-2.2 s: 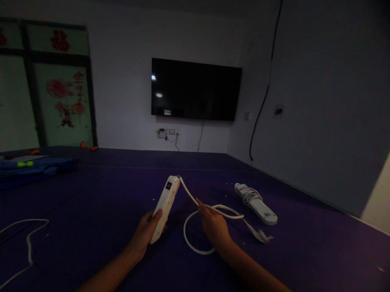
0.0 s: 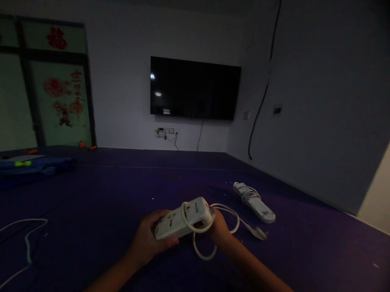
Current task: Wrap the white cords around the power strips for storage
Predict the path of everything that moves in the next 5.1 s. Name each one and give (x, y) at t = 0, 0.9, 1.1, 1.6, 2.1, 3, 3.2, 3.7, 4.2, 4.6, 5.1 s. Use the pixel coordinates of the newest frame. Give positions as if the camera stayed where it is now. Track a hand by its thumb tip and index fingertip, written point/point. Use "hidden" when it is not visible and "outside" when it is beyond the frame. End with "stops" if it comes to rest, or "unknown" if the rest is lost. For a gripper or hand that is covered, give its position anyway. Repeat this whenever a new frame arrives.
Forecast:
white power strip with cord and red switch: (183, 219) (157, 196) (161, 198) (167, 207) (159, 200) (154, 198) (156, 202) (157, 207) (156, 208) (157, 208) (154, 204)
left hand: (176, 240)/(173, 216) (157, 207)/(149, 201) (160, 212)/(151, 200) (161, 219)/(156, 201) (154, 211)/(148, 195) (151, 209)/(143, 196) (152, 212)/(145, 198) (154, 218)/(148, 207) (154, 219)/(147, 208) (154, 218)/(147, 208) (153, 213)/(146, 206)
right hand: (198, 216)/(192, 214) (186, 237)/(173, 216) (185, 239)/(172, 220) (184, 242)/(174, 237) (181, 236)/(174, 229) (180, 240)/(172, 236) (180, 240)/(173, 238) (178, 246)/(173, 244) (178, 247)/(172, 245) (177, 247)/(172, 245) (179, 242)/(176, 247)

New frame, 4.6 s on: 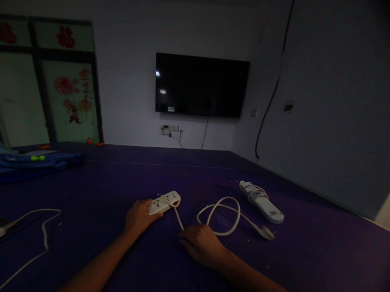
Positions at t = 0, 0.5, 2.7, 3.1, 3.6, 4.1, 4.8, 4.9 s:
white power strip with cord and red switch: (163, 204) (161, 200) (191, 218) (170, 195) (162, 191) (130, 181) (130, 181) (133, 180)
left hand: (160, 213)/(153, 203) (159, 209)/(152, 202) (184, 236)/(179, 210) (168, 208)/(158, 197) (162, 201)/(152, 194) (134, 188)/(122, 190) (134, 188)/(119, 188) (137, 189)/(123, 186)
right hand: (183, 242)/(178, 240) (185, 237)/(181, 242) (198, 211)/(195, 213) (195, 220)/(194, 222) (189, 232)/(190, 228) (199, 208)/(200, 216) (235, 201)/(218, 187) (233, 201)/(217, 188)

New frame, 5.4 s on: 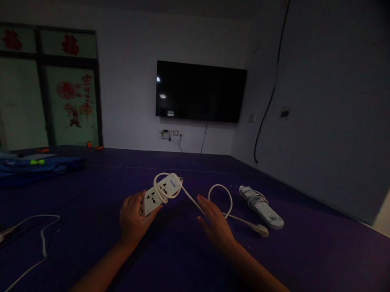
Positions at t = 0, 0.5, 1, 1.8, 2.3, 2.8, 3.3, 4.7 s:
white power strip with cord and red switch: (161, 193) (166, 197) (162, 198) (179, 221) (195, 249) (186, 220) (165, 198) (168, 209)
left hand: (159, 206)/(148, 192) (166, 211)/(154, 199) (162, 208)/(153, 202) (169, 229)/(173, 209) (183, 256)/(187, 228) (182, 235)/(175, 211) (164, 208)/(155, 202) (165, 219)/(158, 207)
right hand: (200, 216)/(196, 199) (194, 234)/(181, 220) (186, 243)/(177, 234) (191, 238)/(190, 233) (193, 221)/(191, 218) (194, 217)/(190, 218) (188, 236)/(183, 235) (187, 243)/(186, 242)

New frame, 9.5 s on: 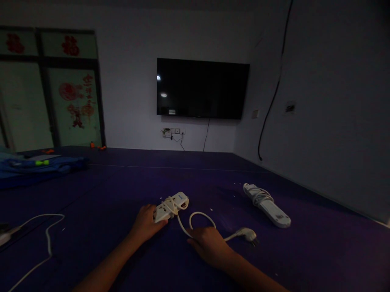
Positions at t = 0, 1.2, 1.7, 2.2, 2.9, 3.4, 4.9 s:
white power strip with cord and red switch: (170, 208) (185, 218) (205, 245) (196, 223) (177, 200) (149, 188) (193, 219)
left hand: (165, 220)/(159, 214) (175, 228)/(178, 210) (190, 258)/(191, 232) (188, 241)/(184, 218) (177, 215)/(170, 206) (152, 198)/(143, 196) (180, 232)/(178, 213)
right hand: (191, 241)/(190, 243) (193, 230)/(200, 223) (204, 218)/(203, 210) (196, 224)/(190, 218) (190, 231)/(181, 216) (189, 240)/(184, 239) unknown

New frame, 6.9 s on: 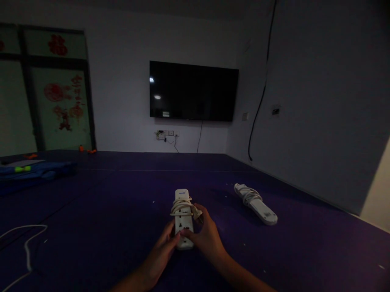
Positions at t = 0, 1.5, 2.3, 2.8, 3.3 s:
white power strip with cord and red switch: (183, 218) (228, 201) (234, 202) stops
left hand: (179, 232)/(182, 217) (183, 247)/(185, 223) (185, 252)/(187, 227) stops
right hand: (184, 232)/(193, 206) (234, 202)/(236, 196) unknown

